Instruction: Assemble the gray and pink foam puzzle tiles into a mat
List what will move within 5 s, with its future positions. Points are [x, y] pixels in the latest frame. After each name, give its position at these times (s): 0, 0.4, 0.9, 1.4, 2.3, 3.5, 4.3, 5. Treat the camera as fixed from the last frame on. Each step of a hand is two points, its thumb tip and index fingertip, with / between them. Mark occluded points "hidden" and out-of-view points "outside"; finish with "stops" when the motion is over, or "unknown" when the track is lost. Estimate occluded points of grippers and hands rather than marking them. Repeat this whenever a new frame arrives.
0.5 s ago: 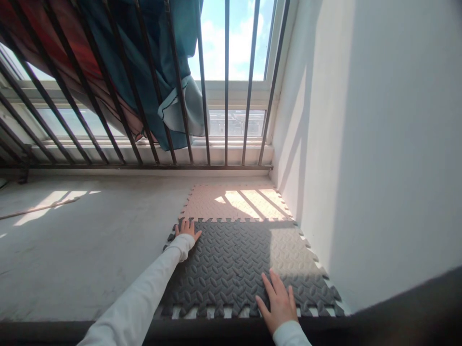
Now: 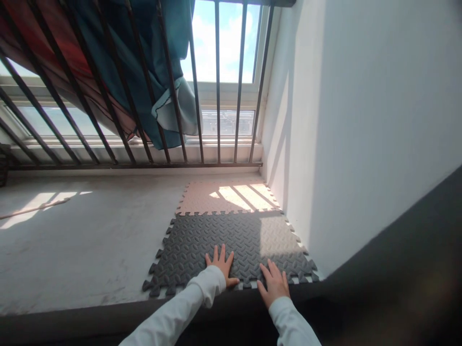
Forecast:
left hand: [239, 282]/[233, 251] [240, 287]/[235, 255] [235, 263]/[231, 251] [216, 224]/[211, 219] [258, 223]/[251, 214] [224, 239]/[219, 227] [228, 293]/[228, 261] [231, 288]/[230, 260]
right hand: [262, 280]/[260, 264] [266, 282]/[262, 268] [253, 289]/[252, 270] [252, 287]/[250, 271] [256, 281]/[252, 269] [270, 277]/[283, 263] [246, 271]/[253, 253] unknown

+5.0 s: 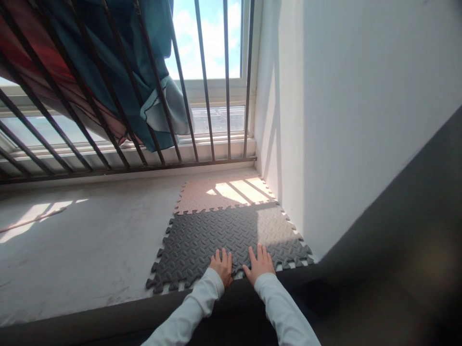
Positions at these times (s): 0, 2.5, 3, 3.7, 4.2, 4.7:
gray foam puzzle tile: [195, 245] [184, 254] [153, 271] [84, 280] [127, 234] [127, 234]
left hand: [232, 279]/[230, 253] [217, 213]/[217, 210] [162, 307]/[174, 284] [140, 269]/[150, 258] [222, 216]/[219, 207] unknown

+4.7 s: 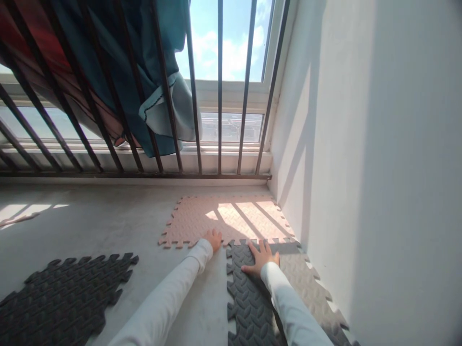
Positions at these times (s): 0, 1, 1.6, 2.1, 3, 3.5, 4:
pink foam puzzle tile: [195, 219] [196, 211] [194, 196] [118, 191] outside outside outside

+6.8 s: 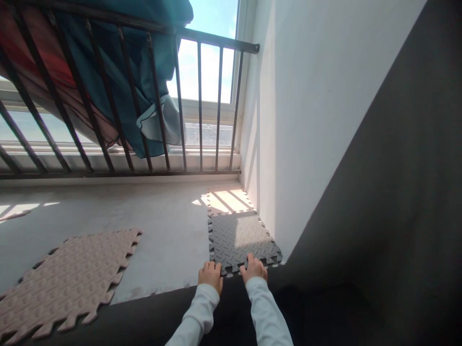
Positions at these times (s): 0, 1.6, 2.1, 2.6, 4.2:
gray foam puzzle tile: [241, 239] [244, 249] stops
left hand: [219, 280]/[220, 266] [211, 252]/[213, 242] [215, 214]/[212, 213] [219, 206]/[218, 205] unknown
right hand: [245, 266]/[246, 260] [236, 263]/[242, 247] [224, 259]/[232, 245] [224, 256]/[233, 245] [244, 258]/[251, 253]

